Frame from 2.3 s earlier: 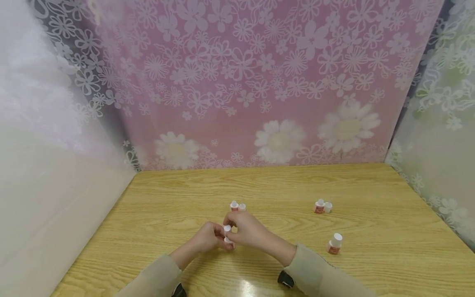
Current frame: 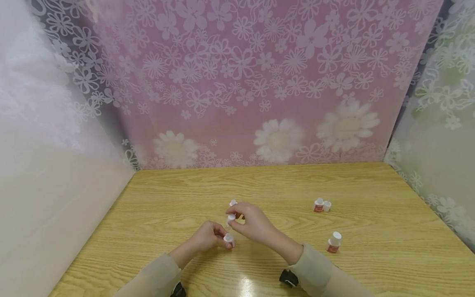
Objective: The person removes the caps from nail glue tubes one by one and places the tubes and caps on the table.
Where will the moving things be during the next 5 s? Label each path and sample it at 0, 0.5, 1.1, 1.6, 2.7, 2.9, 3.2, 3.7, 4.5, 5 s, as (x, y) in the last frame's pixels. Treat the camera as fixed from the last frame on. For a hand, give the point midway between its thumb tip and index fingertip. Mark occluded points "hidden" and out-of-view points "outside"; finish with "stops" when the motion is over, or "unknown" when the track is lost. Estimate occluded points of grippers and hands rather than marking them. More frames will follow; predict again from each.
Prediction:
white nail glue brush cap: (231, 219) (236, 214) (242, 209) (243, 208) (244, 213) (243, 216) (242, 220) (243, 228) (242, 238) (241, 238)
right hand: (232, 218) (238, 214) (249, 212) (252, 212) (248, 215) (247, 218) (246, 222) (249, 229) (249, 238) (248, 239)

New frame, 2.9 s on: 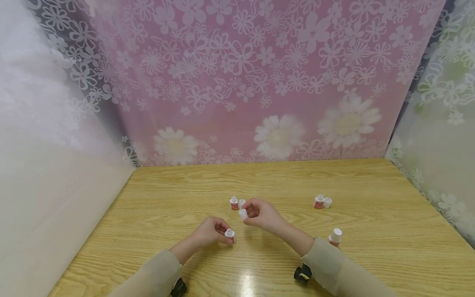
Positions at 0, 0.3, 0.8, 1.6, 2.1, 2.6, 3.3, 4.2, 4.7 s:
white nail glue brush cap: (243, 214) (243, 217) (243, 225) (243, 235) stops
left hand: (236, 237) (236, 236) (235, 237) (236, 238) (235, 238) (235, 238) (232, 230) (243, 221) (252, 220)
right hand: (247, 215) (247, 219) (249, 226) (249, 235) (248, 236) (247, 236) (248, 232) (260, 223) (267, 219)

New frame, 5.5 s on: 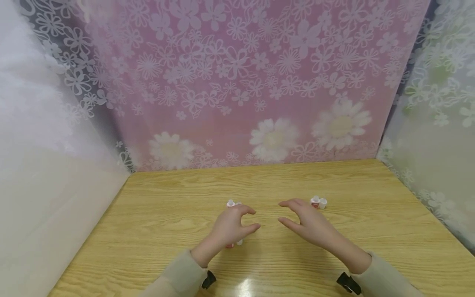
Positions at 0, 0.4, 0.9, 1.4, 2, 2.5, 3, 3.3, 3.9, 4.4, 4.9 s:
left hand: (263, 218) (271, 218) (287, 215) (306, 221) (319, 228) (328, 235) (334, 242) stops
right hand: (283, 212) (296, 210) (312, 211) (325, 215) (332, 224) (332, 232) stops

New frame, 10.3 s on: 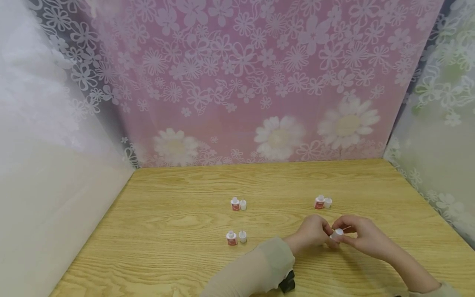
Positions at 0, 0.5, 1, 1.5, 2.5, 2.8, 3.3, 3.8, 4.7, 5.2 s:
white nail glue brush cap: (338, 233) (338, 232) (339, 233) (338, 233) (341, 227) (343, 226) (345, 226) (346, 226) (347, 224) (350, 216)
right hand: (337, 233) (339, 233) (339, 233) (336, 234) (340, 226) (342, 226) (345, 225) (346, 226) (348, 223) (354, 214)

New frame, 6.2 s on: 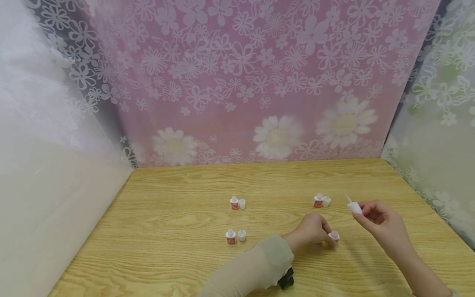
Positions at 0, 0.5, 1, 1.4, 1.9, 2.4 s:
white nail glue brush cap: (355, 209) (354, 210) (354, 212) (351, 220) (345, 230) (344, 235)
right hand: (361, 215) (359, 214) (355, 210) (351, 219) (346, 231) (345, 236)

